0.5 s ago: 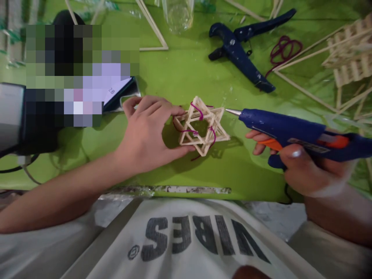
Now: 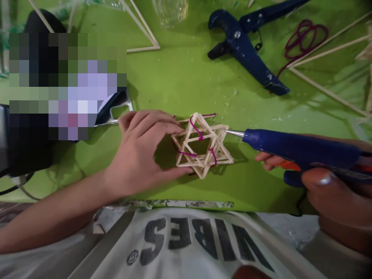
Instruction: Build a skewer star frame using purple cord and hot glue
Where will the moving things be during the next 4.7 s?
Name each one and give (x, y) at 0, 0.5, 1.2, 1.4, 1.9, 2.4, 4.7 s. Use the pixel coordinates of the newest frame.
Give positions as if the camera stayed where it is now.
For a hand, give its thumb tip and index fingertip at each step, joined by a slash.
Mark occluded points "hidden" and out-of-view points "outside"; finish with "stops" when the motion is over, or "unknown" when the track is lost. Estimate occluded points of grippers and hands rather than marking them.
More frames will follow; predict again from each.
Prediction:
blue hot glue gun: (308, 153) (302, 142) (291, 139) (288, 138) (288, 137) (288, 137) outside
right hand: (280, 174)/(269, 153) (291, 145)/(280, 165) unknown

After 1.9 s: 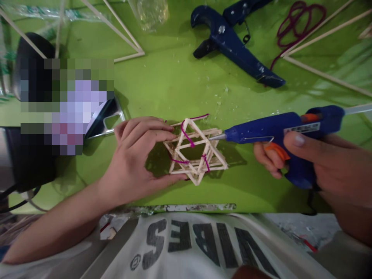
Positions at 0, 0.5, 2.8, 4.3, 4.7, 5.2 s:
wooden skewer star frame with purple cords: (195, 151) (195, 151) (195, 152) (200, 146) (199, 145) (198, 150)
blue hot glue gun: (286, 133) (286, 133) outside (287, 201) stops
left hand: (188, 170)/(177, 141) (189, 171)/(176, 141) (188, 175)/(174, 139) (187, 174)/(175, 135) (169, 157)/(167, 137) (163, 145)/(167, 140)

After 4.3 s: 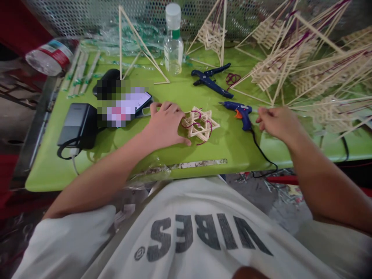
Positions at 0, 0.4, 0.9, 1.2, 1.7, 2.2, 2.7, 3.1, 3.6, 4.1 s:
left hand: (193, 143)/(185, 120) (181, 133)/(179, 122) (181, 119)/(181, 121) (177, 117)/(178, 119) (188, 114)/(192, 114) (194, 113)/(196, 114) (194, 111)/(195, 114) (193, 110)/(192, 116) (199, 113)/(194, 117) unknown

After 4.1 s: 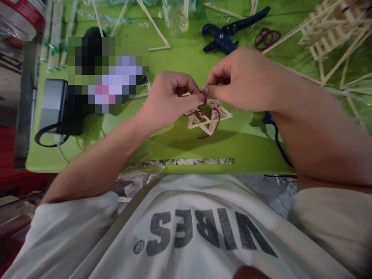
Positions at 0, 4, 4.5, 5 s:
wooden skewer star frame with purple cords: (206, 112) (219, 96) (226, 131) (227, 132)

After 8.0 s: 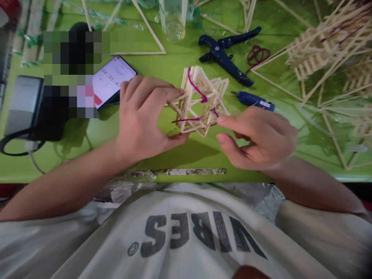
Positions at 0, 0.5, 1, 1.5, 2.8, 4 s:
wooden skewer star frame with purple cords: (199, 102) (203, 113) (205, 119) (205, 119) (204, 110) (201, 111)
left hand: (194, 142)/(181, 94) (194, 135)/(189, 107) (194, 138)/(192, 112) (194, 138)/(194, 114) (190, 129)/(182, 106) (187, 130)/(183, 106)
right hand: (215, 134)/(207, 122) (216, 134)/(207, 135) (212, 139)/(212, 142) (216, 139)/(214, 146) (227, 137)/(223, 138) (230, 128)/(226, 137)

